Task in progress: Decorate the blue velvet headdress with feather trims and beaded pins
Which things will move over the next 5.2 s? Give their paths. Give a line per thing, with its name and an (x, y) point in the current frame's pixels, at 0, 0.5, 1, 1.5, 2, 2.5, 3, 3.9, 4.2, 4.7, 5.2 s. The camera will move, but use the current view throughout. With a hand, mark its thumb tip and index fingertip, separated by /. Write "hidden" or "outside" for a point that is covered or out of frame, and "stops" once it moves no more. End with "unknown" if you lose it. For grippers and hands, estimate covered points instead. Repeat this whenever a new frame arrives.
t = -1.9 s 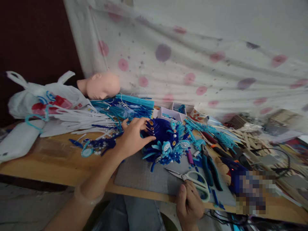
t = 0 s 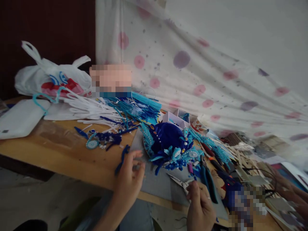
blue velvet headdress: (168, 145) (170, 145) (167, 142) (167, 143) (167, 143) (159, 140) stops
dark blue beaded feather trim: hidden hidden (191, 153) (199, 145) (197, 153) (193, 162) (206, 154) (186, 155) (184, 156) (180, 156) (187, 147)
left hand: (143, 161)/(141, 154) (152, 163)/(142, 151) (137, 156)/(134, 150) unknown
right hand: (193, 184)/(187, 195) (190, 166)/(194, 158) (189, 167)/(188, 160) (202, 148)/(200, 147) (201, 153)/(199, 153) (203, 164)/(201, 161) (204, 158)/(212, 158) (189, 160)/(194, 148) (188, 160)/(191, 150) (188, 161)/(185, 153) (184, 153)/(190, 140)

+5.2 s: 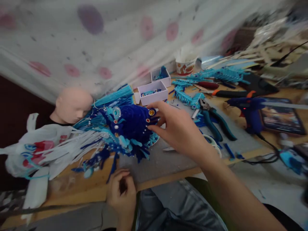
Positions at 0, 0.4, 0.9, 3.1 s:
dark blue beaded feather trim: (150, 119) (144, 120) (145, 121) (146, 130)
left hand: (127, 175)/(129, 175) (125, 178)/(129, 180) (124, 180)/(128, 182) (129, 139)/(130, 124)
right hand: (150, 128)/(144, 112) (141, 124)/(140, 121) (141, 126)/(142, 122) (151, 128)/(151, 126)

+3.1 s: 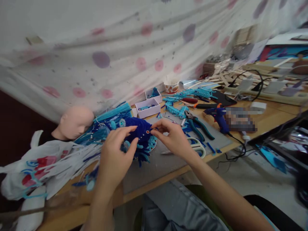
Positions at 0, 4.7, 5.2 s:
dark blue beaded feather trim: (147, 132) hidden (134, 169)
blue hot glue gun: (218, 116) (200, 146) (198, 147)
right hand: (150, 130)/(151, 129) (191, 144)/(185, 151) (195, 142)/(191, 154)

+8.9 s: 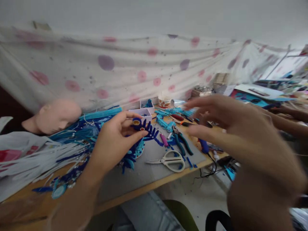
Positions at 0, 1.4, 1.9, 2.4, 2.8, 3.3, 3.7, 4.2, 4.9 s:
blue velvet headdress: (131, 151) hidden hidden (121, 142) (121, 142) (121, 142) (122, 144) (132, 150) (132, 150)
dark blue beaded feather trim: (148, 130) hidden hidden (145, 136) (141, 133) (139, 134) (136, 131) (150, 133) (154, 132)

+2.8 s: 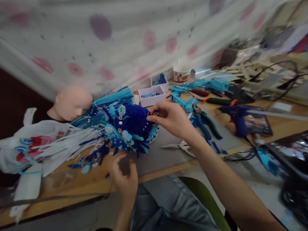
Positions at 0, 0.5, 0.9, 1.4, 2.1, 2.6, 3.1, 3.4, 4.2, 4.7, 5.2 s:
blue velvet headdress: (132, 127) (132, 127) (133, 129) (144, 136) (144, 136) (144, 136) (144, 136) (144, 136) (143, 130) (146, 120) (146, 120)
dark blue beaded feather trim: (152, 117) (151, 116) (148, 112) (165, 113) (168, 111) (170, 109) (168, 111) (168, 112) (169, 111) (169, 109) (163, 109)
left hand: (130, 159)/(126, 156) (122, 154)/(107, 151) (128, 149)/(118, 145) (117, 163)/(115, 158) (107, 148)/(98, 140) (101, 157)/(96, 151) (123, 166)/(108, 157) (122, 168)/(110, 160) (126, 141)/(120, 137) (125, 135)/(110, 128) (153, 137)/(149, 124)
right hand: (143, 117)/(149, 116) (144, 119)/(149, 114) (143, 116)/(148, 111) (163, 111)/(162, 107) (171, 108)/(168, 103) (179, 102)/(176, 99) (172, 110)/(172, 101) (169, 117)/(169, 105) (168, 115)/(171, 107) (166, 114)/(168, 109) (161, 115)/(164, 109)

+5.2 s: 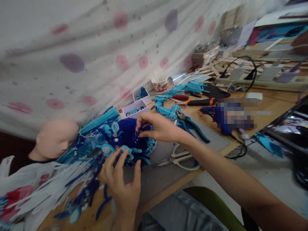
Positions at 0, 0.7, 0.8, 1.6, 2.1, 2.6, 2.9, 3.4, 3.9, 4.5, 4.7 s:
blue velvet headdress: (129, 141) (129, 141) (129, 141) (129, 141) (129, 141) (129, 141) (130, 142) (136, 145) (135, 146) (137, 145) (138, 145)
dark blue beaded feather trim: (141, 129) (136, 127) (136, 127) (136, 127) (136, 127) (136, 127) (136, 127) (140, 126) (150, 125) (152, 126) (153, 127)
left hand: (138, 161)/(128, 149) (133, 167)/(126, 154) (129, 169)/(121, 158) (122, 174)/(111, 160) (124, 174)/(110, 164) (117, 168)/(103, 162) (122, 166)/(117, 159) (127, 174)/(124, 168) (127, 176)/(123, 170) (128, 175)/(123, 169) (125, 172)/(115, 166)
right hand: (140, 135)/(140, 130) (142, 121)/(140, 111) (143, 118)/(142, 110) unknown

